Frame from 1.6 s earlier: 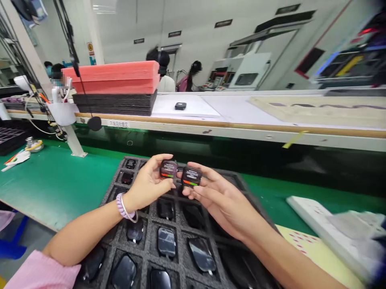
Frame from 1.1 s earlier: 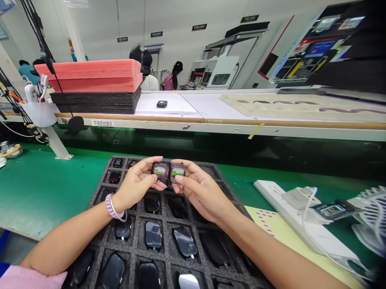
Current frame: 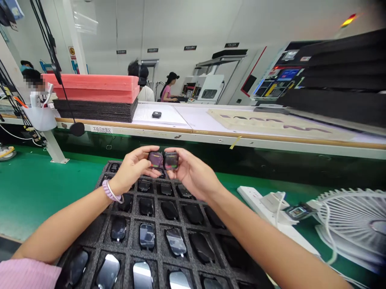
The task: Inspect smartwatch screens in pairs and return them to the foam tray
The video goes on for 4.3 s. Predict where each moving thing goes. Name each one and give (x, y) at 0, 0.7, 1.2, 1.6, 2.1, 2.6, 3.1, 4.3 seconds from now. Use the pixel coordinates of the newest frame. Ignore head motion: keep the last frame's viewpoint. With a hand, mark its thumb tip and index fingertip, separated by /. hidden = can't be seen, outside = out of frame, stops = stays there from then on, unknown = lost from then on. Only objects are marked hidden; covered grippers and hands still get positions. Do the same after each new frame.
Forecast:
black square smartwatch: (156, 159) (153, 117) stops
black square smartwatch: (171, 161) (179, 119) (180, 122) (182, 120) (187, 126) (180, 125) (188, 119) (182, 126)
left hand: (153, 163)/(158, 148) (155, 125)/(155, 102) (159, 128)/(155, 102) (162, 129)/(157, 102) (162, 127)/(158, 105) (161, 127)/(157, 104) (160, 127)/(156, 104) (158, 129)/(156, 104)
right hand: (174, 150)/(166, 150) (176, 126)/(176, 108) (180, 133)/(179, 110) (180, 133)/(179, 110) (195, 109)/(184, 115) (177, 132)/(178, 115) (180, 130)/(184, 108) (197, 106)/(179, 116)

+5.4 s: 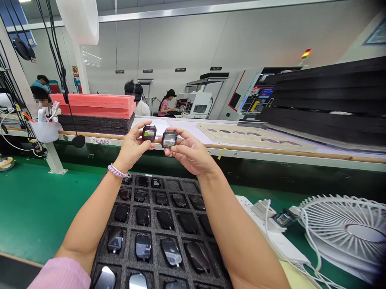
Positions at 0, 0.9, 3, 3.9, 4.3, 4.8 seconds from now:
black square smartwatch: (149, 133) (151, 136) (126, 115) (156, 139) stops
left hand: (153, 143)/(151, 123) (157, 142)/(153, 129) (117, 117)/(122, 98) (155, 146)/(159, 126) (160, 143)/(160, 128) (159, 141)/(160, 131)

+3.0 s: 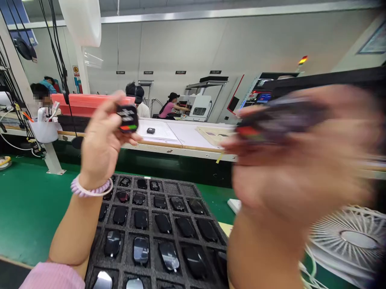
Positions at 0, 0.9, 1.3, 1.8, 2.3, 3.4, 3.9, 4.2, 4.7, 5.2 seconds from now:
black square smartwatch: (127, 119) (156, 142) (156, 144) (156, 145) (156, 142) stops
left hand: (118, 121)/(123, 102) (155, 149)/(159, 130) (160, 147)/(161, 131) (159, 144)/(160, 134) (161, 148)/(160, 131) (161, 148)/(159, 129) (163, 144)/(158, 132) (164, 141)/(159, 131) (159, 148)/(158, 127) (162, 146)/(159, 132)

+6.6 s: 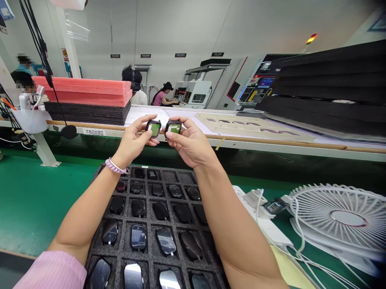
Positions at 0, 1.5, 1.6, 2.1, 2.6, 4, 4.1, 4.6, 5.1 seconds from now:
black square smartwatch: (154, 128) (152, 128) (151, 128) (151, 128) (151, 128) (155, 131) (154, 131) (151, 128) (139, 118)
black square smartwatch: (174, 128) (170, 127) (170, 127) (168, 128) (168, 128) (170, 130) (170, 130) (170, 127) (178, 121)
left hand: (155, 132)/(157, 116) (149, 126)/(154, 115) (148, 126)/(154, 115) (151, 137)/(154, 115) (150, 135)/(154, 116) (153, 133)/(157, 117) (152, 134)/(157, 118) (149, 134)/(153, 113) (140, 128)/(139, 102)
right hand: (164, 133)/(171, 120) (172, 137)/(168, 117) (171, 136)/(168, 117) (168, 139)/(167, 117) (169, 140)/(165, 118) (164, 133)/(167, 120) (165, 134)/(167, 119) (169, 132)/(168, 117) (183, 120)/(180, 108)

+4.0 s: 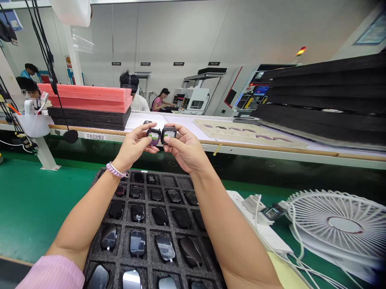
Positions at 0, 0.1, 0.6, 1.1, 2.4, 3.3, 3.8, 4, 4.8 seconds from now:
black square smartwatch: (154, 136) (154, 136) (151, 133) (139, 124) (145, 130) (147, 132) stops
black square smartwatch: (169, 136) (169, 136) (169, 133) (176, 128) (167, 134) (164, 135) stops
left hand: (152, 138)/(156, 124) (151, 139)/(156, 124) (148, 139)/(153, 119) (140, 133)/(139, 109) (153, 137)/(147, 121) (150, 142)/(149, 121) (148, 142)/(149, 121) (148, 142)/(150, 122) (150, 141)/(149, 125)
right hand: (163, 138)/(165, 126) (164, 140)/(165, 126) (167, 138)/(167, 123) (180, 127)/(177, 116) (166, 142)/(165, 125) (167, 146)/(164, 126) (166, 145)/(163, 127) (166, 141)/(163, 127) (166, 146)/(163, 128)

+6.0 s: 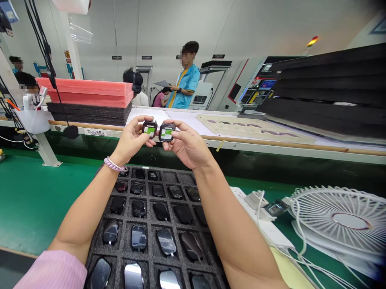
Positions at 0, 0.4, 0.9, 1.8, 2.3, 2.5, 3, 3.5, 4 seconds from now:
black square smartwatch: (150, 129) (148, 132) (150, 130) (150, 129) (150, 123) (147, 121) (152, 168) (171, 176) (170, 178)
black square smartwatch: (166, 132) (165, 133) (167, 132) (166, 131) (167, 124) (167, 123) (188, 170) (189, 177) (185, 180)
black square smartwatch: (121, 186) (121, 186) (121, 186) (121, 186) (121, 186) (121, 186) (121, 186) (121, 186) (103, 187)
left hand: (151, 137)/(151, 120) (156, 133)/(150, 123) (149, 137)/(151, 121) (153, 138)/(153, 117) (148, 122)/(153, 111) (150, 117)/(152, 111) (153, 177)/(155, 162) (175, 181)/(171, 166) (109, 182)/(101, 183)
right hand: (169, 134)/(165, 123) (165, 134)/(164, 124) (171, 139)/(165, 124) (164, 142)/(165, 123) (164, 123)/(164, 116) (164, 118)/(165, 115) (189, 180)/(183, 160) (186, 183)/(182, 172) (141, 187)/(138, 186)

